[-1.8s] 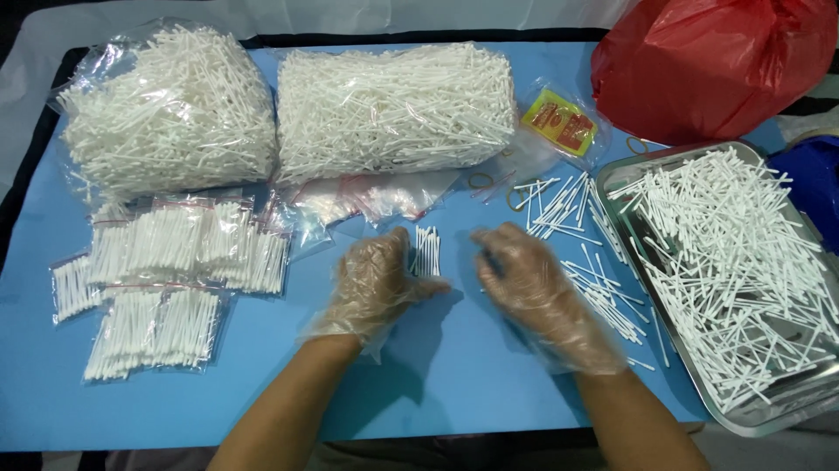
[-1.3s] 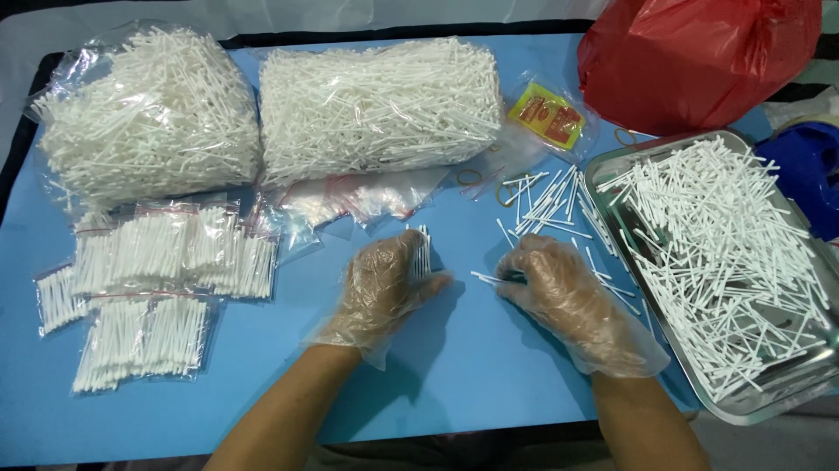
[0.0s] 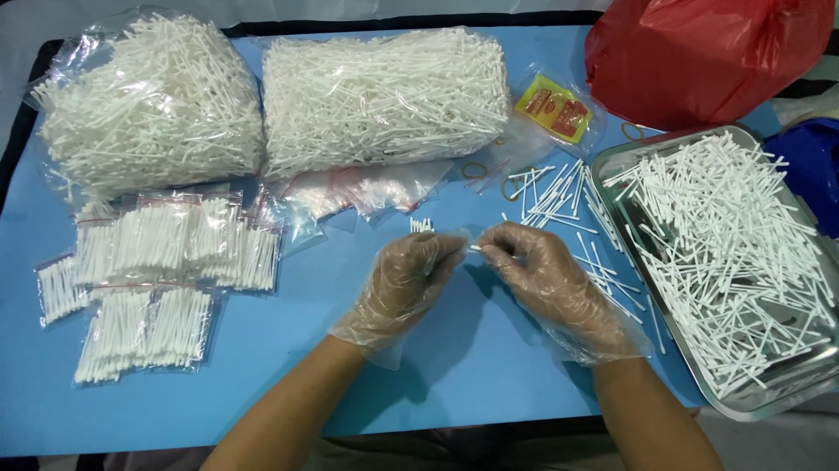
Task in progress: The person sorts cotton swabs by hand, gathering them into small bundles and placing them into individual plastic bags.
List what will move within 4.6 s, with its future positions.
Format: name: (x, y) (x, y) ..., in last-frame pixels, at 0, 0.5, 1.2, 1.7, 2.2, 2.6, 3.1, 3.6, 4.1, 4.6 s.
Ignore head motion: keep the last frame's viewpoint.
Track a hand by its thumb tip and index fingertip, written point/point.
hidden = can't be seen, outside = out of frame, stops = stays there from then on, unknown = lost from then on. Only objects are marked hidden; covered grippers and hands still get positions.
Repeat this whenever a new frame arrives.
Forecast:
small bunch of white cotton swabs: (477, 249) (475, 251) (482, 229) (482, 243) (472, 236) (470, 234) (445, 215) (480, 250) (466, 229) (472, 234)
left hand: (455, 250)/(466, 242) (464, 253)/(475, 247) (463, 239)/(466, 248) (479, 261)/(478, 257) (475, 248)/(472, 255) (473, 248)/(469, 253) (444, 223)/(449, 229) (481, 264)/(485, 268) (471, 238)/(472, 247) (479, 245)/(479, 255)
right hand: (480, 248)/(475, 253) (478, 252)/(469, 239) (483, 232)/(482, 229) (489, 240)/(486, 243) (517, 247)/(541, 240) (534, 235)/(537, 242) (501, 238)/(498, 235) (498, 237)/(492, 237) (493, 228)/(484, 229) (466, 232)/(468, 239)

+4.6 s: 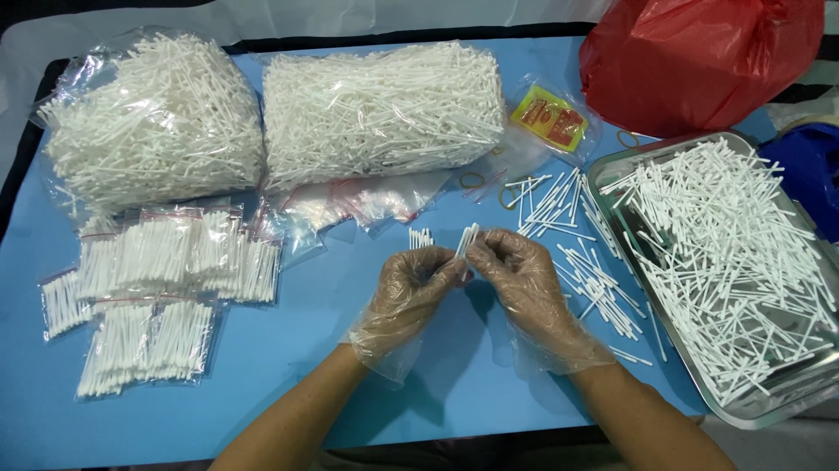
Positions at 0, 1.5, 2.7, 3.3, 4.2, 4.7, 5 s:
left hand: (472, 256)/(473, 265) (472, 262)/(473, 268) (487, 272)/(484, 273) (402, 261)/(390, 264) (431, 251)/(422, 257) (489, 307)/(481, 308) (497, 306)/(494, 307)
right hand: (459, 242)/(461, 249) (481, 249)/(480, 228) (458, 253)/(459, 258) (461, 252)/(468, 268) (538, 223)/(544, 212) (583, 277)/(601, 267) (599, 263)/(612, 265)

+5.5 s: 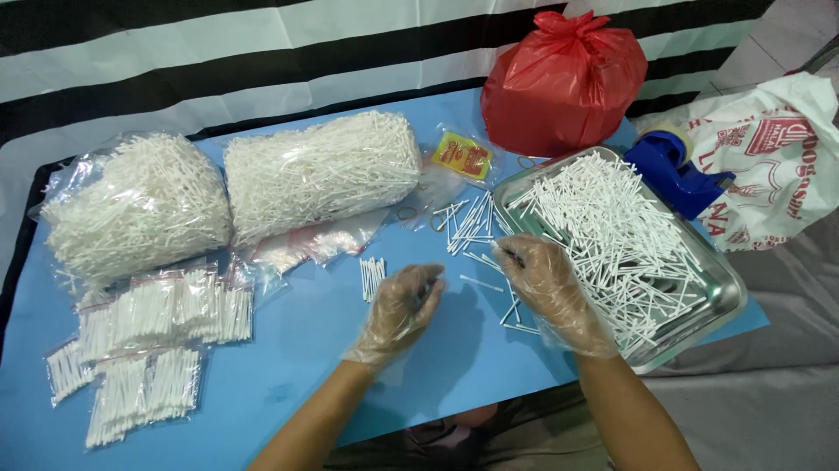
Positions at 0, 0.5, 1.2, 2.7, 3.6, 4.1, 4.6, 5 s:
small bunch of white cotton swabs: (503, 253) (483, 260) (457, 249) (442, 249) (462, 261) (449, 257) (443, 248) (448, 253)
single white cotton swab: (481, 283) (481, 283) (481, 283) (481, 283) (481, 283) (466, 339) (483, 281) hidden
left hand: (442, 282)/(445, 272) (481, 257)/(485, 252) (454, 259)/(463, 269) (441, 253)/(450, 255) (465, 270)/(469, 273) (451, 258)/(459, 264) (450, 254)/(455, 259) (455, 254)/(461, 261)
right hand: (493, 252)/(491, 250) (488, 263)/(491, 269) (479, 241)/(473, 233) (481, 271)/(477, 272) (450, 257)/(457, 263) (472, 338)/(475, 335) (485, 286)/(483, 298) (492, 266)/(487, 275)

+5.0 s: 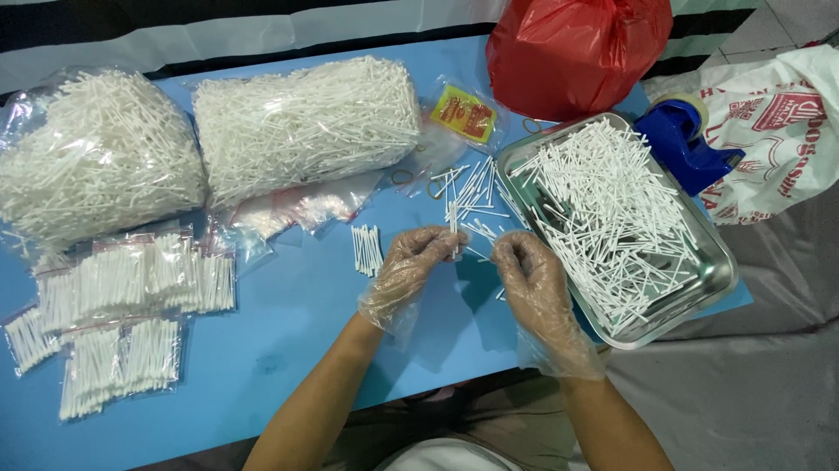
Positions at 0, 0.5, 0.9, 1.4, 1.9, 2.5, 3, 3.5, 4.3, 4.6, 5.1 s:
left hand: (462, 230)/(467, 238) (464, 221)/(469, 229) (460, 226)/(467, 232) (465, 228)/(468, 234) (457, 226)/(456, 234) (459, 228)/(460, 233) (461, 223)/(464, 227) (472, 232)/(475, 234) (459, 243)/(465, 249) (458, 242)/(465, 248) (464, 249)/(467, 273)
right hand: (500, 244)/(494, 253) (462, 233)/(457, 242) (457, 236)/(458, 248) (461, 242)/(458, 250) (501, 259)/(504, 249) (482, 233)/(482, 237) (464, 237)/(465, 241) (467, 225)/(467, 231) (469, 242)/(473, 245) (454, 231)/(459, 240) (444, 239)/(448, 253)

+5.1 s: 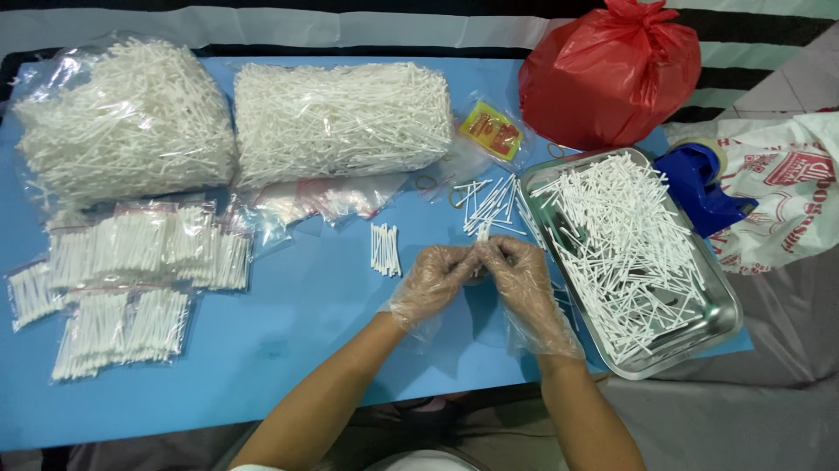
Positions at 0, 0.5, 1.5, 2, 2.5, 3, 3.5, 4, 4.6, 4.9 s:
small bunch of white cotton swabs: (481, 239) (430, 250) hidden hidden hidden hidden hidden hidden hidden hidden
small clear zip bag with red seal: hidden hidden hidden hidden (244, 219) (348, 205) (359, 198) (358, 208) stops
left hand: (486, 252)/(485, 276) (366, 254)/(359, 247) (397, 273)/(369, 255) (340, 239)/(328, 236) (272, 230)/(267, 239) (319, 199)/(327, 199) (390, 226)/(357, 165) (395, 231)/(375, 182) (398, 241)/(371, 192) (401, 244)/(371, 188)
right hand: (468, 239)/(469, 254) (427, 242)/(428, 254) (402, 246)/(412, 264) (405, 244)/(406, 241) (405, 241)/(408, 241) (391, 200)/(397, 172) (380, 197)/(383, 189) (375, 206)/(376, 204) (380, 212)/(378, 218) (386, 212)/(384, 220)

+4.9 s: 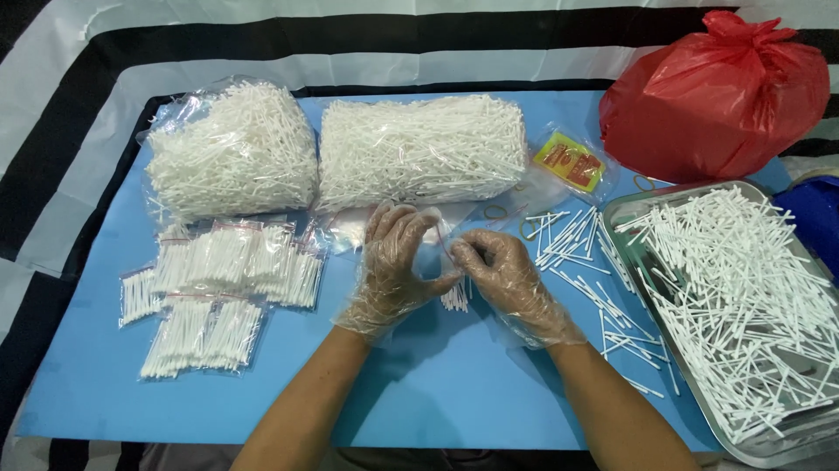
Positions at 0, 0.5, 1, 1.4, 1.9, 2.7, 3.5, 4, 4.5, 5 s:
small clear zip bag with red seal: (427, 242) (427, 241) (433, 237) (453, 229) (450, 229) (453, 231) stops
left hand: (467, 276)/(439, 216) (459, 269)/(443, 216) (463, 260)/(437, 212) (454, 250)/(451, 231) (446, 237)/(452, 230) (455, 233)/(459, 237) (452, 240)/(453, 233) (446, 246)/(450, 240) (445, 243)/(454, 239) (448, 250)/(454, 246)
right hand: (453, 242)/(451, 250) (448, 252)/(445, 251) (446, 252)/(447, 247) (452, 249)/(448, 248) (441, 253)/(442, 239) (439, 254)/(443, 241) (440, 251)/(444, 248) (440, 252)/(448, 243) (444, 248)/(448, 245) (437, 255)/(450, 252)

